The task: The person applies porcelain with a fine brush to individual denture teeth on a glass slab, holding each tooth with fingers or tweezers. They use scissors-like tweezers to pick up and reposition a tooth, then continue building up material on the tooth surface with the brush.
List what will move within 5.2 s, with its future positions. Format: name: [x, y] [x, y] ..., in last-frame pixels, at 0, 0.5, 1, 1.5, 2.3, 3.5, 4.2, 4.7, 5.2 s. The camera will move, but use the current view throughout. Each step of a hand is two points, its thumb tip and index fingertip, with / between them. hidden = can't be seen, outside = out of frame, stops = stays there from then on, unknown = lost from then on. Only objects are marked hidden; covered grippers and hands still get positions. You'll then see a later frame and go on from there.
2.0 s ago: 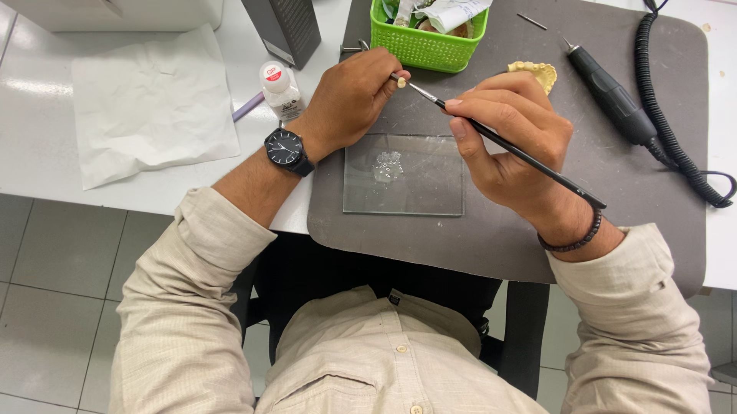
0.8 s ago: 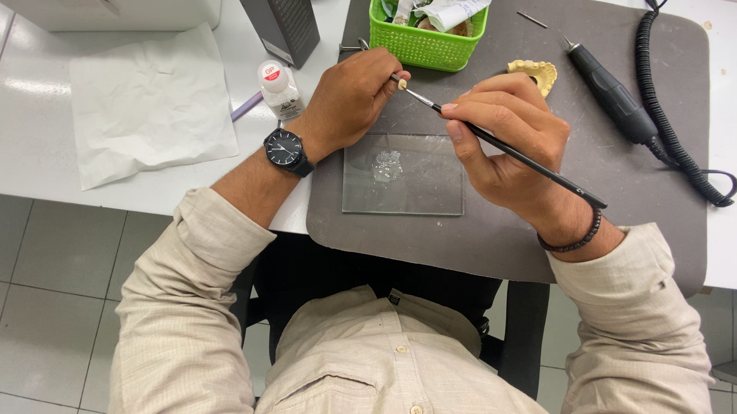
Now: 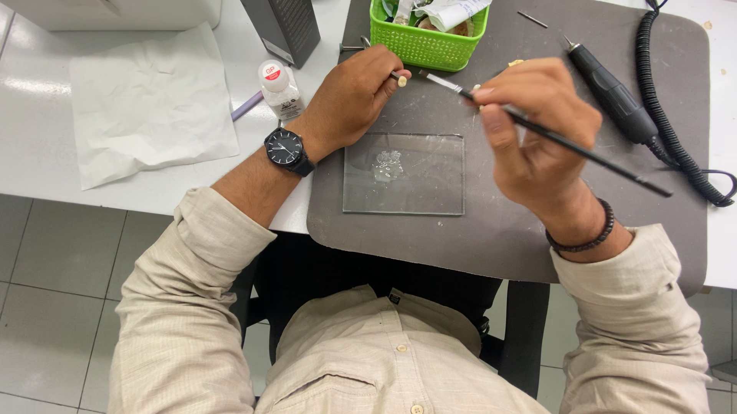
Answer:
black fine-tipped brush: [541, 132] [591, 1] [566, 103] [595, 126] [682, 194] outside outside outside outside
metal scissors-like tweezers: [381, 61] [407, 38] [519, 145] [548, 170] [574, 194] [615, 185] [589, 178] [570, 170] [570, 172]
small ivory denture tooth: [402, 80] outside [509, 83] [539, 111] [559, 154] [637, 198] [606, 186] [587, 179] [589, 182]
left hand: [405, 77]/[398, 73] [420, 48]/[433, 43] [529, 159]/[547, 155] [557, 183]/[575, 180] [593, 202]/[597, 207] [634, 200]/[621, 195] [610, 194]/[593, 188] [585, 185]/[571, 182] [585, 185]/[573, 182]
right hand: [485, 110]/[485, 103] [532, 33]/[558, 4] [576, 101]/[570, 85] [607, 121]/[599, 103] [671, 170]/[682, 159] outside outside outside/[721, 206] [733, 226]/[721, 207]

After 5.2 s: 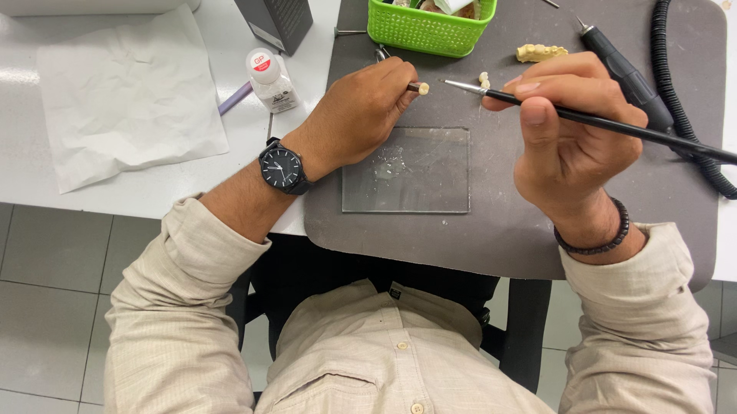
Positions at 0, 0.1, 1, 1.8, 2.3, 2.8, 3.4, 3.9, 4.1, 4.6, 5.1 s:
black fine-tipped brush: [592, 120] [591, 117] [599, 105] [590, 108] [585, 109] [575, 110] [575, 114] stops
metal scissors-like tweezers: [400, 75] [398, 75] [382, 66] [386, 67] [393, 74] [393, 74] stops
small ivory denture tooth: [424, 89] [420, 88] [392, 43] [417, 57] [426, 69] [427, 71] [428, 74] stops
left hand: [419, 93]/[408, 91] [416, 92]/[407, 90] [391, 72]/[395, 63] [395, 78]/[410, 36] [400, 83]/[418, 42] [399, 84]/[417, 44] [401, 87]/[419, 45] stops
right hand: [531, 104]/[529, 82] [537, 105]/[536, 79] [550, 90]/[550, 63] [536, 89]/[536, 68] [521, 89]/[519, 71] [508, 91]/[507, 77] [509, 91]/[509, 80] stops

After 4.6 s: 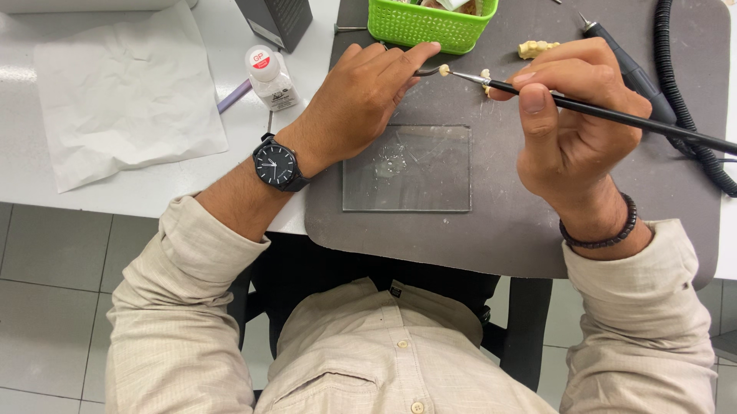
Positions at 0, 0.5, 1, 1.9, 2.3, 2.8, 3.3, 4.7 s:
black fine-tipped brush: [594, 110] [594, 110] [591, 112] [588, 114] [587, 114] [465, 79] [446, 83] [549, 83]
metal scissors-like tweezers: [410, 72] [409, 75] [408, 76] [407, 76] [407, 76] [387, 61] [378, 60] [390, 71]
small ivory denture tooth: [444, 70] [443, 71] [441, 73] [440, 74] [441, 74] [412, 42] [404, 44] [419, 68]
left hand: [415, 81]/[435, 41] [415, 85]/[434, 44] [414, 85]/[433, 45] [414, 86]/[433, 47] [415, 85]/[433, 46] [395, 72]/[405, 34] [385, 71]/[396, 33] [398, 81]/[410, 42]
right hand: [527, 85]/[527, 75] [528, 87]/[528, 77] [525, 88]/[528, 79] [521, 89]/[524, 82] [524, 88]/[525, 79] [441, 85]/[437, 96] [415, 99]/[415, 109] [515, 73]/[508, 70]

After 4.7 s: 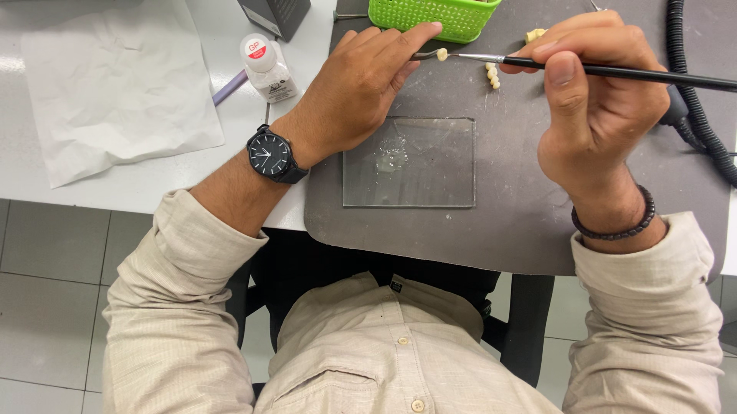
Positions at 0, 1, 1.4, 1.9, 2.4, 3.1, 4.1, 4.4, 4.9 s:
black fine-tipped brush: [605, 71] [609, 74] [609, 77] [711, 9] [570, 47] outside [733, 112] [732, 111] outside
metal scissors-like tweezers: [408, 58] [409, 56] [410, 59] [392, 55] [484, 126] [393, 45] [408, 53] stops
small ivory denture tooth: [441, 54] [443, 53] [444, 55] [431, 30] [498, 1] [425, 43] [441, 67] stops
left hand: [416, 70]/[433, 24] [416, 69]/[435, 25] [418, 70]/[435, 25] [405, 63]/[406, 45] [493, 117]/[496, 159] [409, 54]/[414, 44] [413, 66]/[419, 54] stops
right hand: [564, 59]/[552, 56] [559, 64]/[547, 56] [563, 62]/[554, 59] [651, 39]/[650, 14] [601, 47]/[598, 7] outside [568, 88]/[577, 59] [568, 84]/[580, 58] [568, 90]/[581, 59]

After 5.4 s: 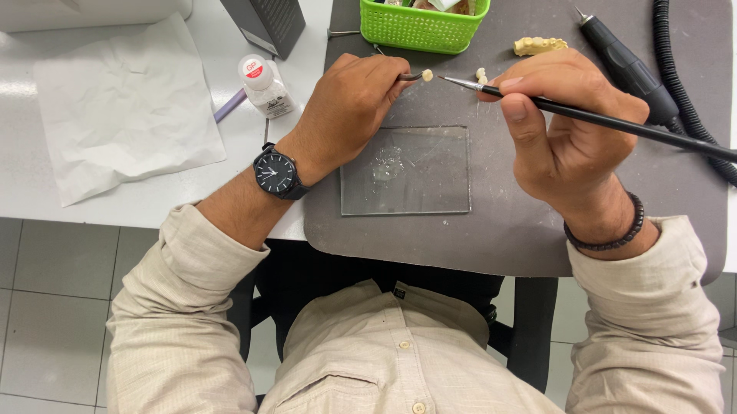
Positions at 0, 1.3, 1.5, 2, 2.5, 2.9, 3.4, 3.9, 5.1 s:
black fine-tipped brush: [592, 117] [597, 129] [595, 131] [593, 134] stops
right hand: [509, 99]/[515, 82] [494, 98]/[509, 84] stops

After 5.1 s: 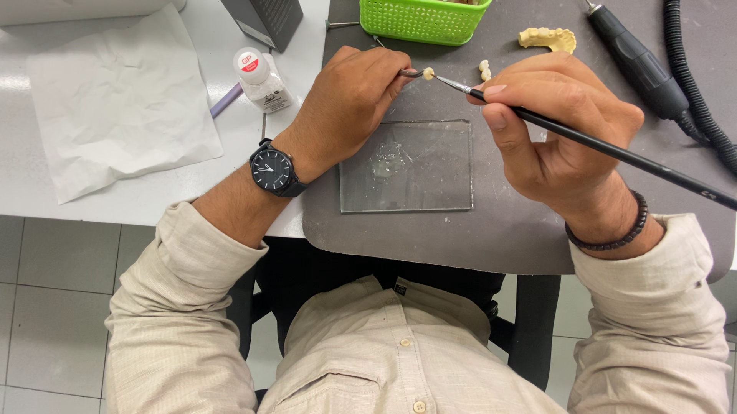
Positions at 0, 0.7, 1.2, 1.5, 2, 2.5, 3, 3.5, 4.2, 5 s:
black fine-tipped brush: [587, 140] [588, 140] [588, 144] [585, 145] [588, 144] [623, 104] [548, 60] [500, 83] [502, 81] [522, 93]
metal scissors-like tweezers: [401, 71] [401, 72] [401, 71] [401, 71] [403, 70] [399, 66] [410, 97] [447, 137] [452, 138] [443, 155]
small ivory denture tooth: [428, 74] [428, 73] [429, 73] [430, 73] [430, 72] [425, 66] [398, 21] [440, 61] [447, 63] [434, 83]
left hand: [409, 81]/[408, 69] [409, 80]/[409, 70] [411, 81]/[409, 68] [410, 81]/[408, 68] [411, 80]/[411, 66] [407, 77]/[407, 67] [426, 102]/[435, 123] [463, 148]/[472, 172] [464, 152]/[474, 174] [451, 157]/[492, 173]
right hand: [487, 104]/[500, 89] [487, 103]/[502, 90] [484, 105]/[502, 91] [480, 106]/[499, 92] [482, 106]/[501, 91] [535, 83]/[552, 62] [526, 54]/[527, 30] [520, 72]/[503, 55] [536, 76]/[519, 47] [532, 87]/[518, 58]

